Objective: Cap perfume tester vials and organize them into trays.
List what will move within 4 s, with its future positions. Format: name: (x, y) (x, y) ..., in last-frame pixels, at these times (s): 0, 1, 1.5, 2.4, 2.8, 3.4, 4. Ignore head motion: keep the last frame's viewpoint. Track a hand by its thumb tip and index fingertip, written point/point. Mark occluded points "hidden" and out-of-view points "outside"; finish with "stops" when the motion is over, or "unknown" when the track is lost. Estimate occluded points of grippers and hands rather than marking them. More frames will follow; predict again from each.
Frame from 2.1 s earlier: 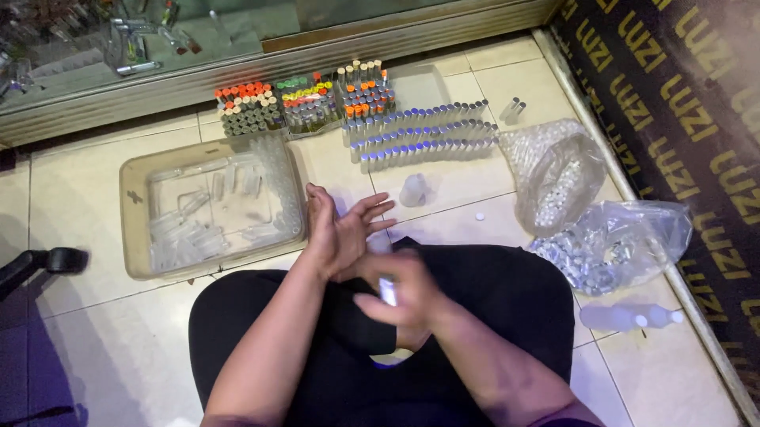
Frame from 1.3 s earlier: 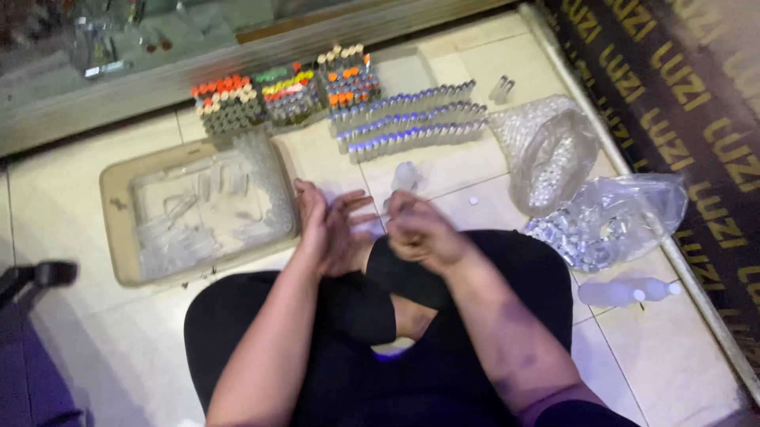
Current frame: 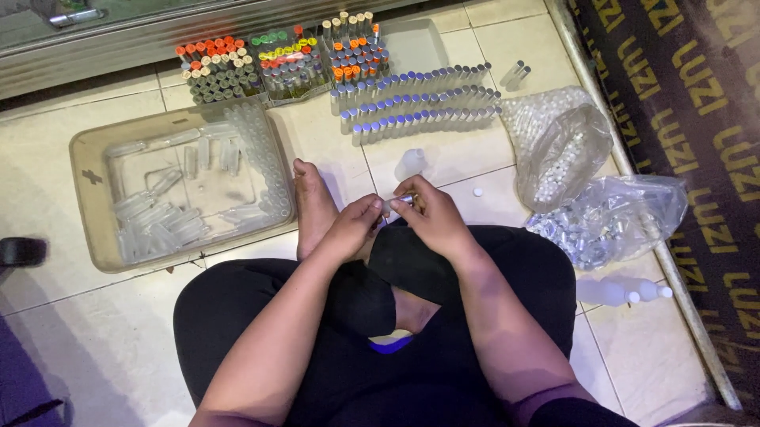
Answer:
clear glass vial with silver cap: (397, 205) (365, 177) (334, 118) (345, 123) stops
left hand: (377, 203)/(387, 218) (367, 188)/(365, 172) (296, 169)/(289, 162) (300, 161)/(295, 158) (288, 160)/(292, 160) (305, 171)/(310, 168) (256, 181)/(256, 176)
right hand: (397, 203)/(399, 195) (375, 179)/(374, 166) (349, 133)/(346, 124) (357, 137)/(353, 135) (357, 131)/(365, 131) (388, 226)/(379, 216) (387, 224)/(385, 222)

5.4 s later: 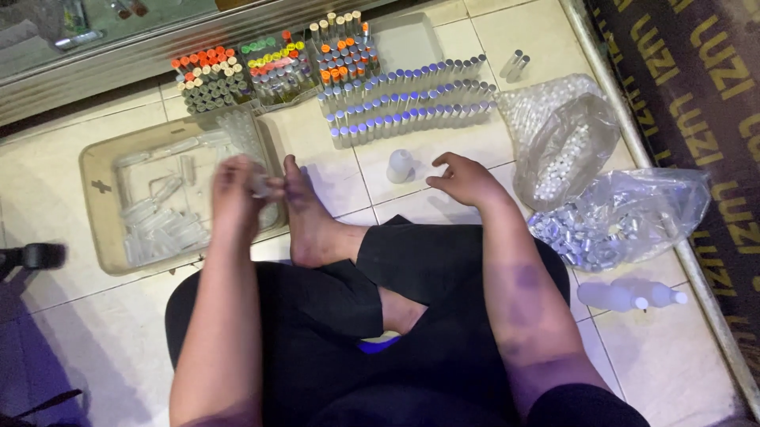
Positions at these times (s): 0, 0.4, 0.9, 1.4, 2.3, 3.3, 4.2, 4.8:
clear glass vial: (259, 184) (333, 183) (340, 179) stops
translucent plastic squeeze bottle: (400, 167) (399, 167) (395, 154) (373, 164) (378, 159) stops
left hand: (244, 156)/(246, 160) (343, 178)/(343, 176) (352, 176)/(353, 175) (356, 175)/(353, 177) stops
right hand: (429, 182)/(436, 165) (388, 187)/(401, 144) (383, 173)/(392, 144) (376, 179)/(368, 145) (385, 172)/(366, 140) (387, 167)/(366, 141) stops

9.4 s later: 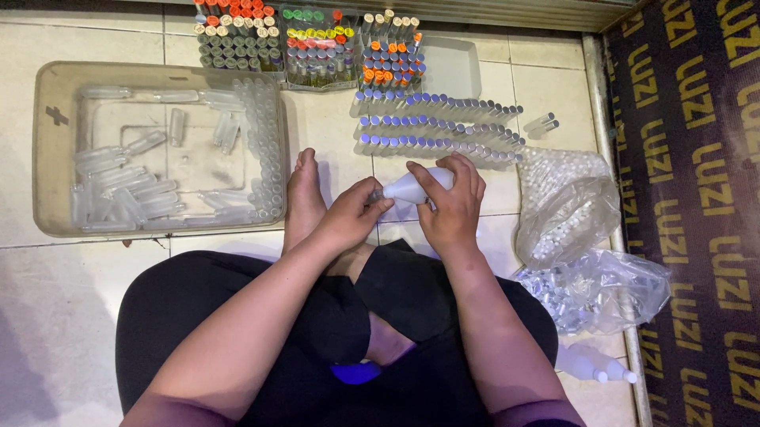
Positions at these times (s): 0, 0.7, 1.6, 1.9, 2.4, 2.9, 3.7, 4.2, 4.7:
clear glass vial: (375, 196) (375, 195) (375, 196) (376, 195) (376, 196) (376, 196) (371, 190) (357, 184) (352, 182)
translucent plastic squeeze bottle: (416, 185) (416, 185) (415, 185) (416, 185) (416, 185) (416, 185) (412, 190) (438, 185) (437, 185)
left hand: (391, 200)/(380, 201) (391, 200)/(380, 201) (390, 199)/(381, 202) (391, 198)/(380, 200) (392, 199)/(380, 202) (391, 200)/(382, 201) (389, 193)/(381, 195) (372, 182)/(370, 187) (366, 181)/(366, 185)
right hand: (424, 194)/(410, 167) (426, 196)/(410, 167) (425, 196)/(410, 167) (424, 195)/(410, 166) (426, 196)/(410, 166) (424, 195)/(411, 167) (396, 205)/(405, 166) (430, 189)/(444, 176) (424, 194)/(440, 172)

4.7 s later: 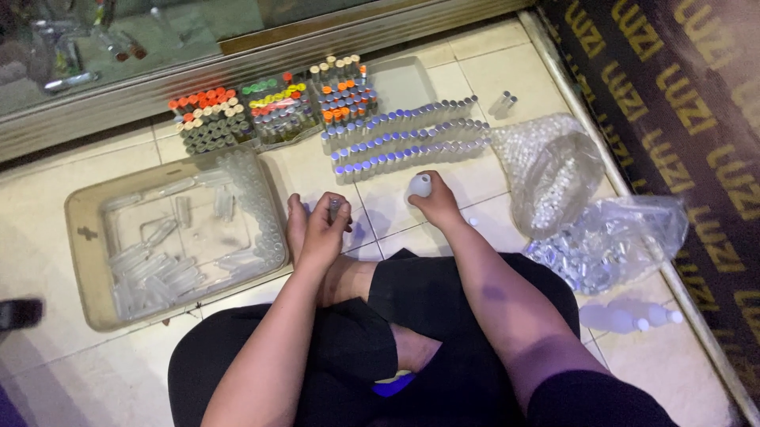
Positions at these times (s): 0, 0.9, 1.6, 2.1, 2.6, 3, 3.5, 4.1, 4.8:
clear glass vial: (335, 209) (353, 241) (404, 249) (391, 256) (361, 266) (366, 268) (383, 253) (395, 260) (392, 272)
small white vial plug: hidden hidden hidden (553, 210) (566, 224) (494, 229) (401, 243) (401, 254) (393, 266)
left hand: (347, 204)/(348, 208) (360, 238)/(363, 237) (413, 248)/(411, 244) (401, 256)/(404, 252) (373, 263)/(378, 259) (380, 266)/(384, 259) (395, 253)/(395, 251) (404, 263)/(400, 263) (400, 271)/(396, 272)
right hand: (410, 201)/(420, 176) (471, 254)/(474, 253) (538, 227)/(543, 207) (549, 213)/(550, 207) (568, 213)/(568, 211) (499, 235)/(491, 215) (400, 251)/(399, 234) (401, 257)/(407, 253) (396, 266)/(406, 266)

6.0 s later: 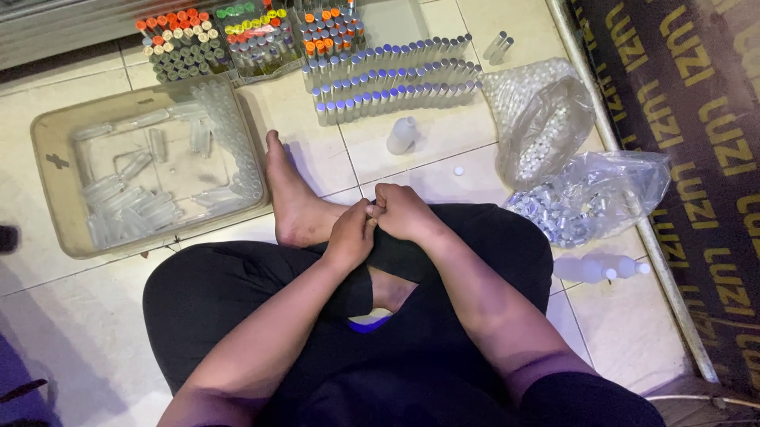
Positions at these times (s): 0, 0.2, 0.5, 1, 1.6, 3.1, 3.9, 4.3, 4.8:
clear glass vial: (370, 213) (371, 213) (376, 215) (372, 209) (374, 209) (343, 193) (352, 202) (374, 212) (374, 207)
small white vial plug: (372, 209) (372, 208) (377, 211) (375, 204) (376, 206) (351, 187) (353, 195) (376, 206) (378, 201)
left hand: (376, 216)/(371, 216) (376, 213)/(372, 217) (383, 218)/(377, 213) (378, 207)/(374, 214) (370, 218)/(369, 215) (356, 197)/(352, 187) (361, 212)/(366, 198) (384, 216)/(385, 206) (383, 211)/(382, 201)
right hand: (370, 210)/(383, 212) (372, 208)/(384, 212) (378, 210)/(389, 209) (379, 196)/(389, 209) (372, 198)/(381, 215) (403, 211)/(410, 207) (496, 233)/(494, 216) (598, 204)/(597, 201) (576, 204)/(577, 205)

